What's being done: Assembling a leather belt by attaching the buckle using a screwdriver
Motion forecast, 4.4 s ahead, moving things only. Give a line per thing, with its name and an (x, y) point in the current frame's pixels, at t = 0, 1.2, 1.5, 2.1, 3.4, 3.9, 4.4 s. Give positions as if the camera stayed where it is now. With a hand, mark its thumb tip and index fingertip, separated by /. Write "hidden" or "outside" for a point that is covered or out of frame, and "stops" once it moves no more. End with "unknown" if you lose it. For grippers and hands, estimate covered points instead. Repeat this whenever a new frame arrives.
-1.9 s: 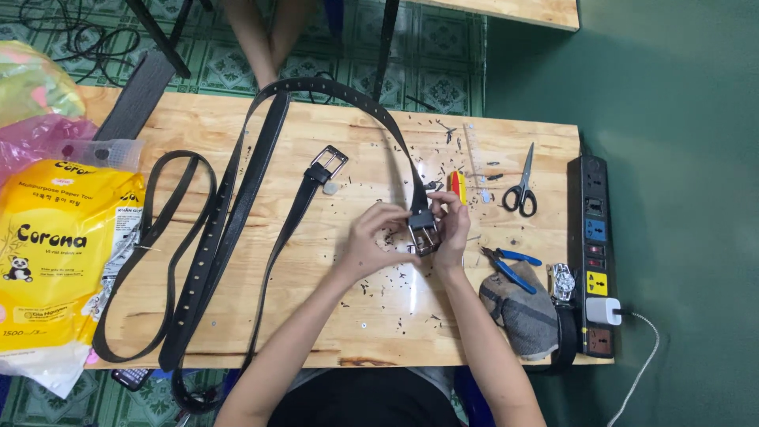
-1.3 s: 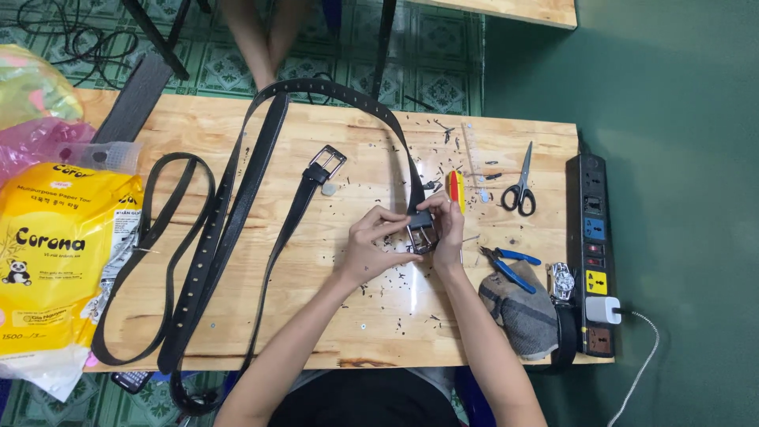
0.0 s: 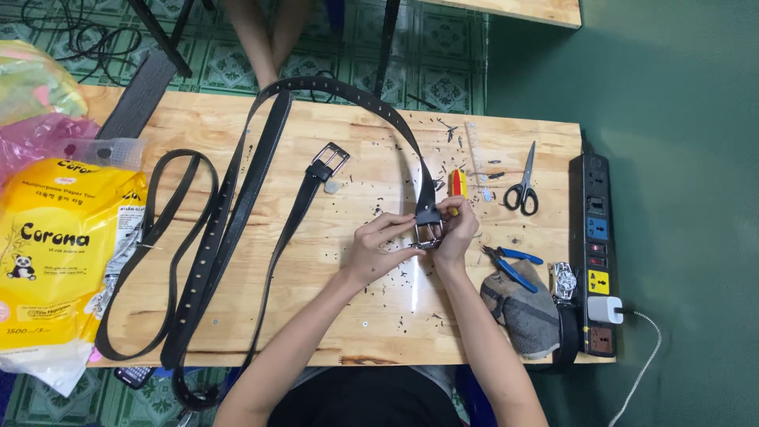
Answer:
black leather belt with metal buckle: (344, 90) (307, 90) (308, 94) (303, 92) (307, 92) (309, 92) (326, 93)
left hand: (422, 251)/(416, 219) (416, 252)/(410, 232) (417, 256)/(411, 238) (412, 258)/(410, 244) (414, 258)/(413, 248) (415, 258)/(414, 249) (423, 254)/(417, 225)
right hand: (470, 200)/(444, 209) (477, 208)/(452, 220) (478, 210)/(453, 224) (482, 207)/(460, 220) (482, 207)/(459, 222) (479, 208)/(456, 226) (473, 213)/(462, 224)

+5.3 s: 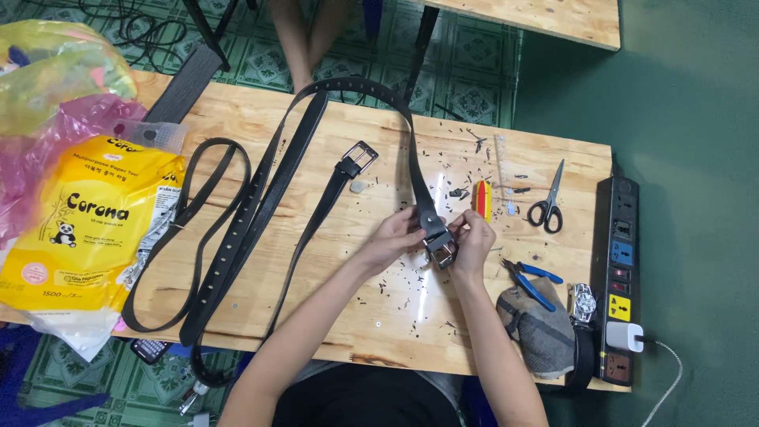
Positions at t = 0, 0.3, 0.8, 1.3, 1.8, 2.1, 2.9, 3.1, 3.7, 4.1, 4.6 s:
black leather belt with metal buckle: (365, 87) (361, 86) (334, 78) (325, 82) (328, 85) (330, 86) (336, 82) (346, 80) stops
left hand: (429, 233)/(431, 205) (423, 225)/(432, 206) (422, 237)/(414, 210) (422, 241)/(417, 207) (416, 243)/(424, 205) (415, 236)/(418, 205) (407, 216)/(403, 183) (403, 209)/(401, 181) (411, 218)/(403, 188) stops
right hand: (470, 211)/(460, 224) (460, 213)/(451, 224) (451, 212)/(447, 223) (454, 210)/(453, 226) (452, 213)/(451, 228) (448, 218)/(447, 235) (410, 224)/(435, 199) (407, 229)/(433, 199) (411, 229)/(432, 202) (408, 233)/(426, 201) (424, 223)/(430, 219)

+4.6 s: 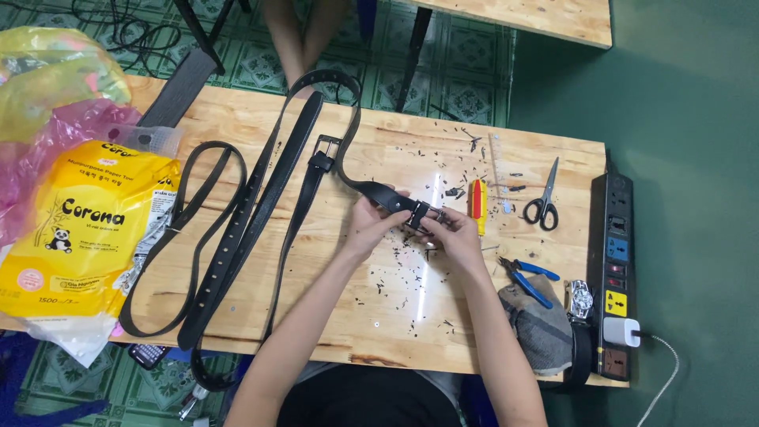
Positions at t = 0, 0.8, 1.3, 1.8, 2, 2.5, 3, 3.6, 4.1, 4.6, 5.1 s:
left hand: (412, 215)/(394, 187) (406, 216)/(390, 188) (407, 222)/(395, 190) (407, 227)/(397, 196) (409, 229)/(398, 198) (406, 217)/(389, 191) (405, 219)/(396, 188) (406, 213)/(400, 193) (408, 214)/(401, 198) (407, 222)/(400, 204) (407, 224)/(400, 206)
right hand: (420, 222)/(426, 217) (416, 225)/(418, 220) (426, 220)/(418, 227) (428, 222)/(445, 239) (426, 221)/(445, 240) (413, 232)/(421, 218) (412, 234)/(424, 226) (407, 235)/(424, 224) stops

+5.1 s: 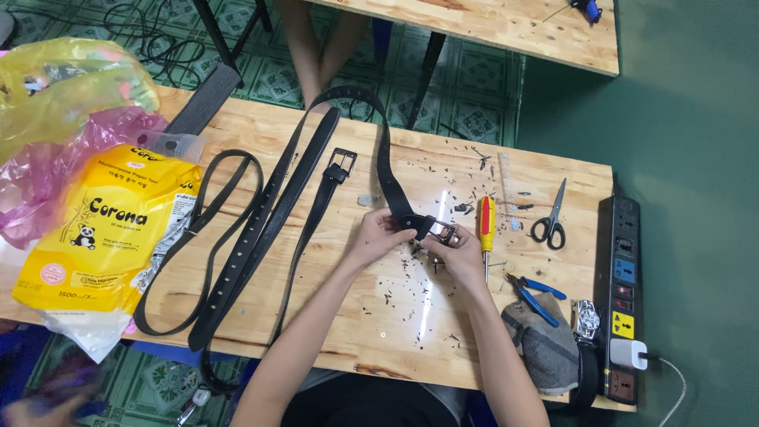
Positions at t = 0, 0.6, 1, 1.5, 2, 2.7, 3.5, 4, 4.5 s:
right hand: (417, 243)/(438, 235) (418, 240)/(436, 229) (437, 227)/(435, 224) (438, 230)/(435, 228) (436, 225)/(436, 222) (425, 239)/(429, 227) (426, 245)/(424, 239) (423, 243)/(421, 247) (421, 240)/(422, 246)

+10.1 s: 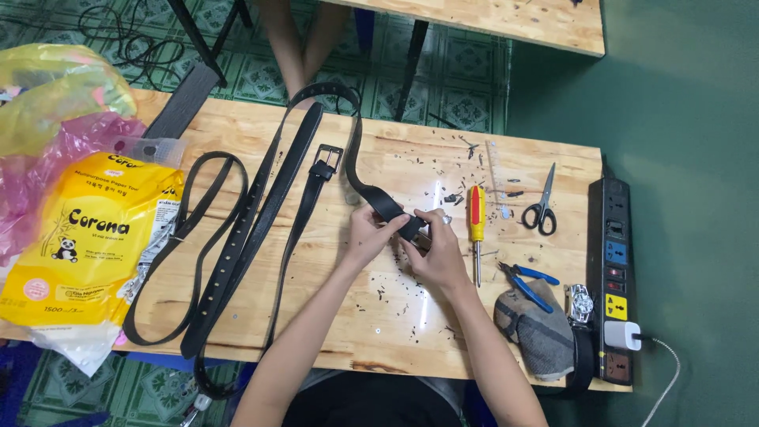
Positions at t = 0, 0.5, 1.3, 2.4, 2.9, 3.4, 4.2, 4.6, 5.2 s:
black leather belt with metal buckle: (340, 90) (338, 93) (332, 91) (341, 85) (346, 86) (352, 88) (355, 90) stops
left hand: (408, 217)/(401, 206) (408, 221)/(401, 210) (402, 218)/(396, 205) (411, 233)/(399, 199) (412, 230)/(399, 198) (412, 227)/(398, 195) (407, 230)/(386, 201) (414, 222)/(387, 190) (410, 214)/(389, 190)
right hand: (402, 240)/(414, 213) (399, 238)/(410, 217) (399, 243)/(413, 215) (406, 239)/(421, 212) (410, 244)/(421, 217) (414, 233)/(431, 213) (409, 236)/(425, 215) (401, 240)/(415, 213) (397, 240)/(415, 218)

